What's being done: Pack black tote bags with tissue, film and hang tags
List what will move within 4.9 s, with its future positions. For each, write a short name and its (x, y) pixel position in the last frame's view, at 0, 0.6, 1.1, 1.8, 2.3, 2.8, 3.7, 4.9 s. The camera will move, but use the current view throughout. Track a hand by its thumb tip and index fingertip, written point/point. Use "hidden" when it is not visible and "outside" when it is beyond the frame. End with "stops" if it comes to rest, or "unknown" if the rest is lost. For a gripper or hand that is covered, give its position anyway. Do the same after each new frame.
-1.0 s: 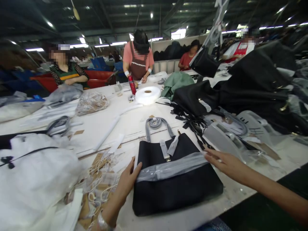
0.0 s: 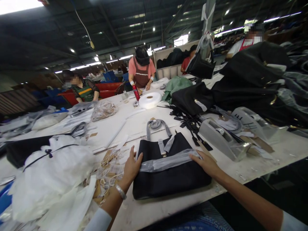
black tote bag with film band: (169, 167) (171, 168) (169, 164) (167, 159) stops
left hand: (142, 152)/(136, 147) (177, 145)/(176, 144) (172, 130)/(171, 133) (172, 129)/(170, 132) (166, 131)/(169, 129) (164, 134)/(165, 136) (164, 130)/(164, 130) (161, 138)/(162, 138)
right hand: (191, 154)/(190, 152) (191, 154)/(191, 151) (184, 134)/(179, 128) (175, 121)/(175, 125) (168, 130)/(170, 134) (169, 128)/(169, 127) (171, 123)/(172, 124) (162, 135)/(162, 137)

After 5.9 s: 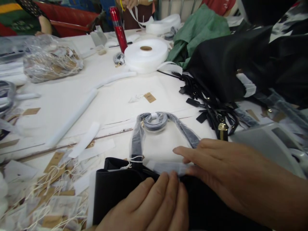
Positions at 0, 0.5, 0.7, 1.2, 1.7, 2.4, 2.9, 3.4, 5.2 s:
black tote bag with film band: (185, 215) (184, 210) (186, 212) (186, 212) (184, 207) (176, 198) (174, 204) (178, 219) outside
left hand: (176, 218)/(184, 194) (169, 209)/(183, 186) (169, 207)/(181, 185) (169, 194)/(177, 175) (163, 175)/(173, 165) (162, 160)/(163, 150) (155, 160)/(156, 141) outside/(148, 200) (104, 212)/(121, 216)
right hand: (190, 170)/(179, 161) (187, 148)/(183, 152) (199, 148)/(192, 156) (193, 160)/(183, 165) (172, 164)/(166, 162) (169, 150)/(166, 152) (172, 155)/(163, 149) (205, 204)/(197, 174) (235, 177)/(228, 211)

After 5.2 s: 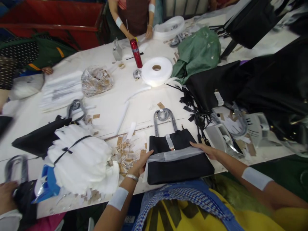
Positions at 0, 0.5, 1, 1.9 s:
black tote bag with film band: (177, 157) (161, 139) (113, 119) (115, 96)
left hand: (154, 151)/(157, 155) (144, 150)/(146, 143) (69, 128)/(81, 119) (88, 99)/(93, 95)

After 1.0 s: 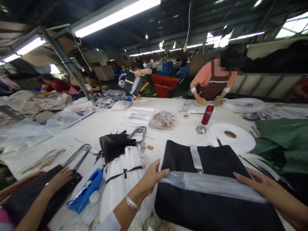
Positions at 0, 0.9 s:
black tote bag with film band: (212, 186) (205, 153)
left hand: (171, 170)/(172, 161) (181, 144)/(180, 140)
right hand: (229, 163)/(222, 159) (233, 145)/(230, 141)

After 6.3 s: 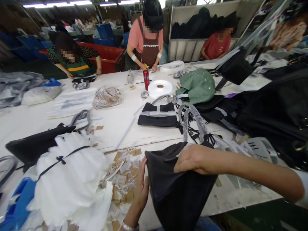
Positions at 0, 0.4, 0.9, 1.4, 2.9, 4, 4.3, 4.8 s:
black tote bag with wrapped handles: (179, 186) (196, 189) (182, 182) (179, 213) (177, 204) (191, 190) (190, 191) (192, 189)
right hand: (185, 169)/(176, 180) (205, 168)/(197, 165) (196, 205)/(210, 179) (199, 221)/(191, 207) (220, 203)/(212, 194) (210, 220)/(214, 189) (210, 221)/(204, 194) (210, 218)/(201, 209)

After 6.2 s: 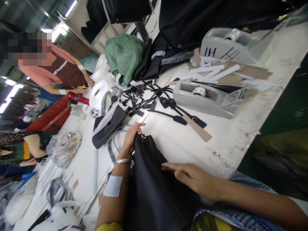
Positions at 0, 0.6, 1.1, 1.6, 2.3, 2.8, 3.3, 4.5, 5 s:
black tote bag with wrapped handles: (152, 191) (154, 192) (148, 194) (151, 207) outside outside outside (158, 206) (143, 216)
left hand: (140, 122)/(146, 125) (141, 125)/(144, 126) (145, 127)/(145, 129) (151, 129)/(149, 131) (138, 161)/(140, 152) outside outside outside/(150, 210) outside/(147, 217)
right hand: (174, 175)/(162, 164) (146, 147)/(144, 142) (182, 191)/(168, 177) (193, 229)/(173, 189) outside unknown

